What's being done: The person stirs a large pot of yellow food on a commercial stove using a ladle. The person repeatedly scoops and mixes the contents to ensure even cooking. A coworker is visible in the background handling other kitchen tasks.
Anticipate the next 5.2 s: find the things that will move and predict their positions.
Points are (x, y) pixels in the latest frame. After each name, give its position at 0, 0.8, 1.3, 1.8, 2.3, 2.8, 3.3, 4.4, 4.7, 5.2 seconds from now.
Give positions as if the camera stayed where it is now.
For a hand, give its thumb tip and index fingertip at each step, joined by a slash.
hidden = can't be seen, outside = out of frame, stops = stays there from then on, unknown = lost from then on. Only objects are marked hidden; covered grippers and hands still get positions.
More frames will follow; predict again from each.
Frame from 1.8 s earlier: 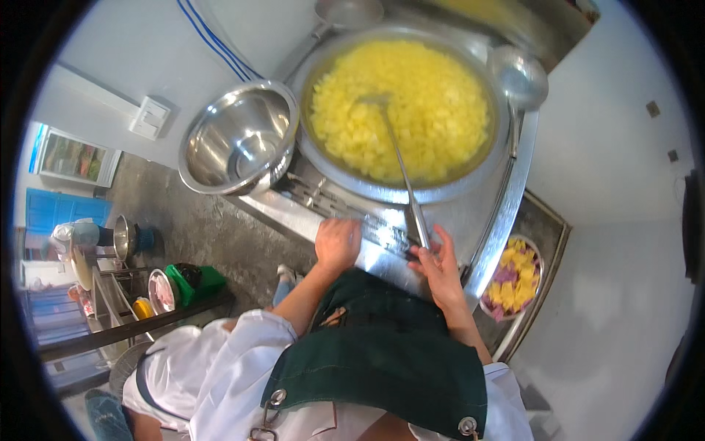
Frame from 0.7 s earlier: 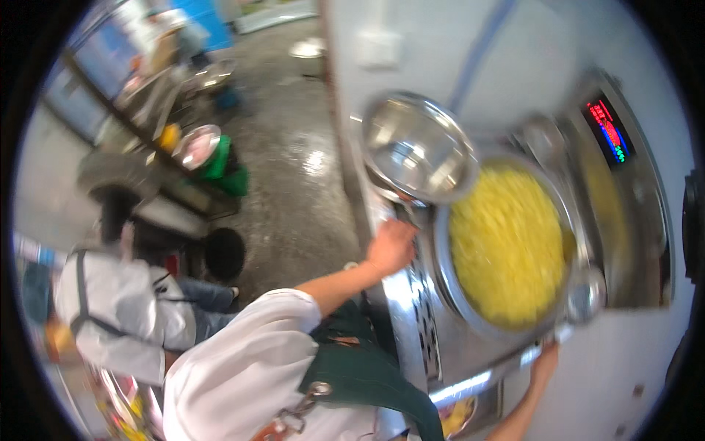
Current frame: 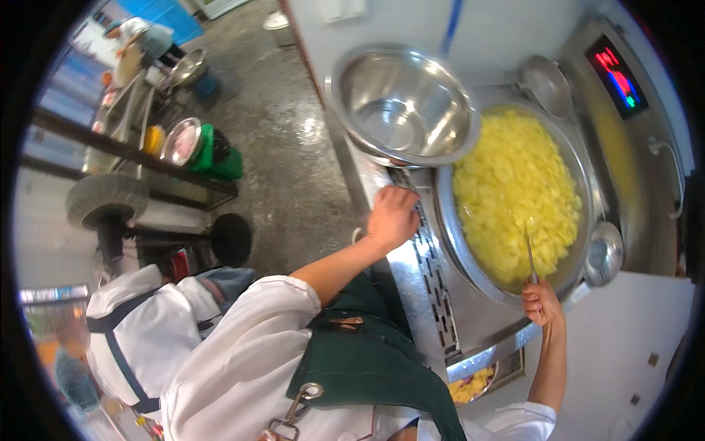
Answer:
long-handled steel ladle: (531, 256) (522, 262) (536, 336) (509, 306) (522, 241) (571, 231) (552, 258) (530, 249) (569, 271) (549, 293)
right hand: (525, 288)/(526, 279) (491, 345)/(496, 340) (524, 439)/(542, 410) (504, 355)/(509, 339) (512, 268)/(515, 263) (556, 298)/(563, 285) (532, 287)/(534, 285) (507, 322)/(513, 319) (522, 358)/(530, 351) (516, 335)/(522, 328)

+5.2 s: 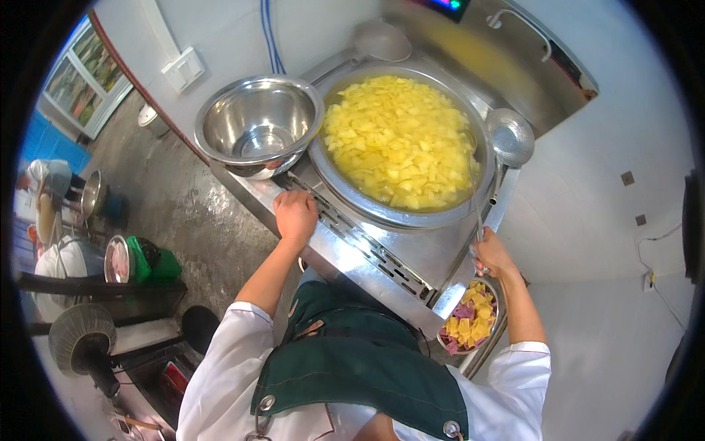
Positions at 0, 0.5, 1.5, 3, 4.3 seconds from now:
long-handled steel ladle: (475, 193) (418, 206) (443, 155) (423, 197) (398, 97)
right hand: (472, 244)/(475, 236) (411, 219)/(426, 221) (442, 237)/(446, 227) (437, 268)/(441, 258) (398, 163)/(400, 155)

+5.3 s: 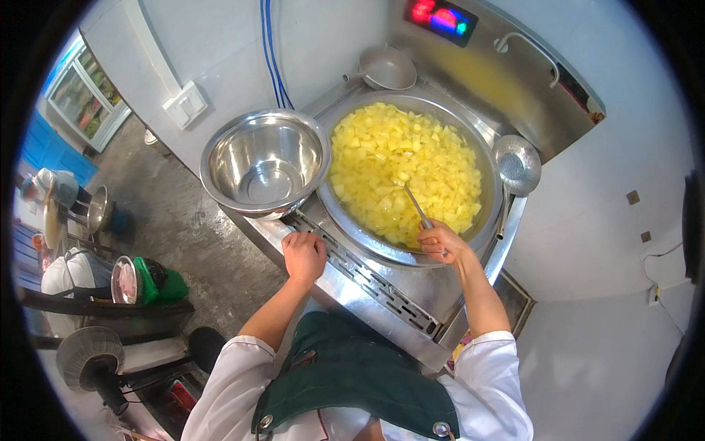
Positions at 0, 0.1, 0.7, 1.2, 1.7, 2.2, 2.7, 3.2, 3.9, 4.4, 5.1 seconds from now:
long-handled steel ladle: (418, 207) (410, 212) (432, 234) (475, 283) (432, 233) (435, 189) (500, 203) (454, 229) (416, 196) (498, 199) (445, 256)
left hand: (319, 239)/(318, 240) (318, 239)/(317, 240) (316, 237)/(317, 239) (321, 239)/(331, 213) (322, 241)/(330, 216) (321, 241)/(329, 217) (322, 240)/(328, 219) (323, 244)/(328, 222) (321, 242)/(322, 236) (323, 242)/(332, 221) (321, 242)/(326, 224)
right hand: (416, 235)/(425, 230) (412, 243)/(419, 237) (448, 327)/(451, 314) (526, 358)/(518, 327) (443, 266)/(442, 266) (442, 216)/(441, 210) (502, 233)/(504, 225) (457, 261)/(456, 249) (424, 240)/(428, 233) (498, 279)/(502, 270) (440, 278)/(446, 269)

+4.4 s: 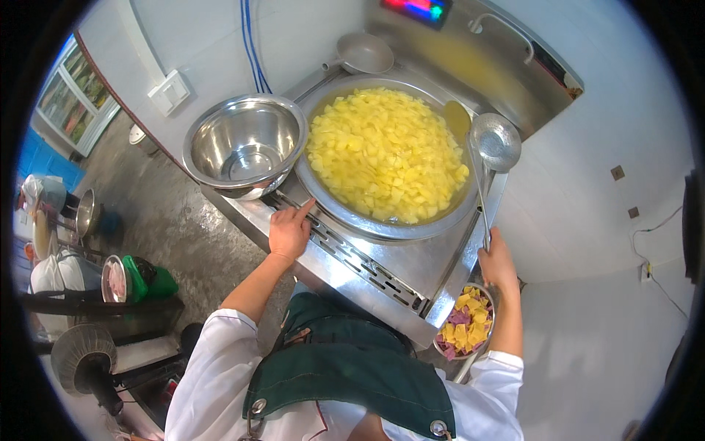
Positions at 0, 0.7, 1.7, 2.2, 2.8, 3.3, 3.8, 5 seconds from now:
long-handled steel ladle: (476, 171) (426, 229) (440, 157) (374, 203) (364, 214) stops
left hand: (304, 221)/(312, 200) (302, 222)/(306, 203) (299, 219)/(298, 212) (298, 216)/(297, 209) (299, 217)/(297, 211) (299, 216)/(297, 212) (298, 217)/(296, 211) (305, 214)/(286, 183)
right hand: (481, 251)/(485, 242) (422, 251)/(427, 242) (441, 246)/(447, 238) (411, 295)/(411, 286) (392, 289)/(391, 282) (392, 288)/(391, 282) (399, 300)/(401, 292) (397, 287)/(397, 279)

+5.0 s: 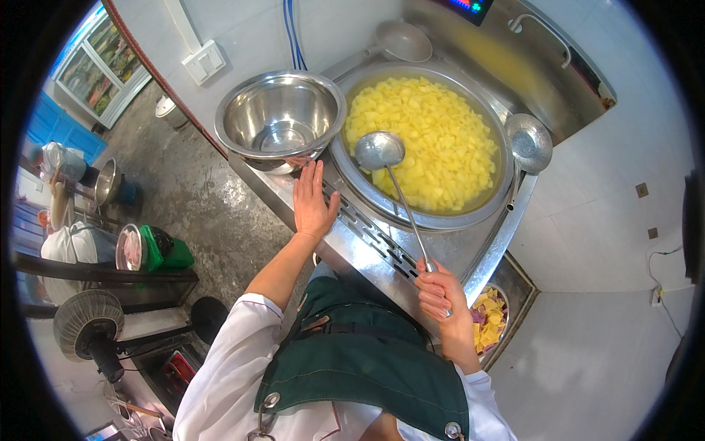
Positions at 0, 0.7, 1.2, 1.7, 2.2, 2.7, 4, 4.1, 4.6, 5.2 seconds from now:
right hand: (423, 275)/(424, 268) (411, 291)/(415, 284) (425, 272)/(421, 263) (428, 283)/(429, 276) (419, 305)/(424, 294) (428, 275)/(425, 266) (424, 283)/(426, 274) (422, 282)/(423, 273) (424, 268)/(419, 263) (420, 263)/(418, 255)

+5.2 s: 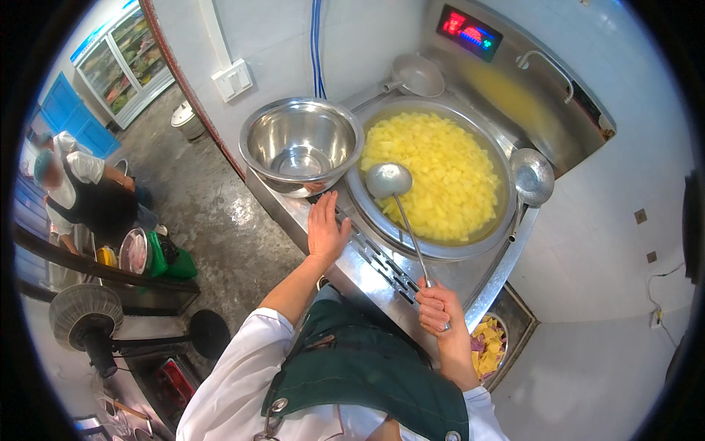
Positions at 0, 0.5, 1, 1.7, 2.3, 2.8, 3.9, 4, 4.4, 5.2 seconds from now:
long-handled steel ladle: (407, 222) (401, 234) (406, 220) (412, 220) (403, 230) (409, 221) (406, 219) (405, 220) (403, 217) (404, 237)
right hand: (425, 289)/(424, 281) (430, 327)/(431, 316) (428, 295)/(429, 289) (424, 292)/(425, 286) (423, 327)/(425, 319) (425, 293)/(425, 286) (416, 296)/(418, 288) (417, 295)/(418, 287) (420, 290)/(418, 284) (432, 334)/(434, 325)

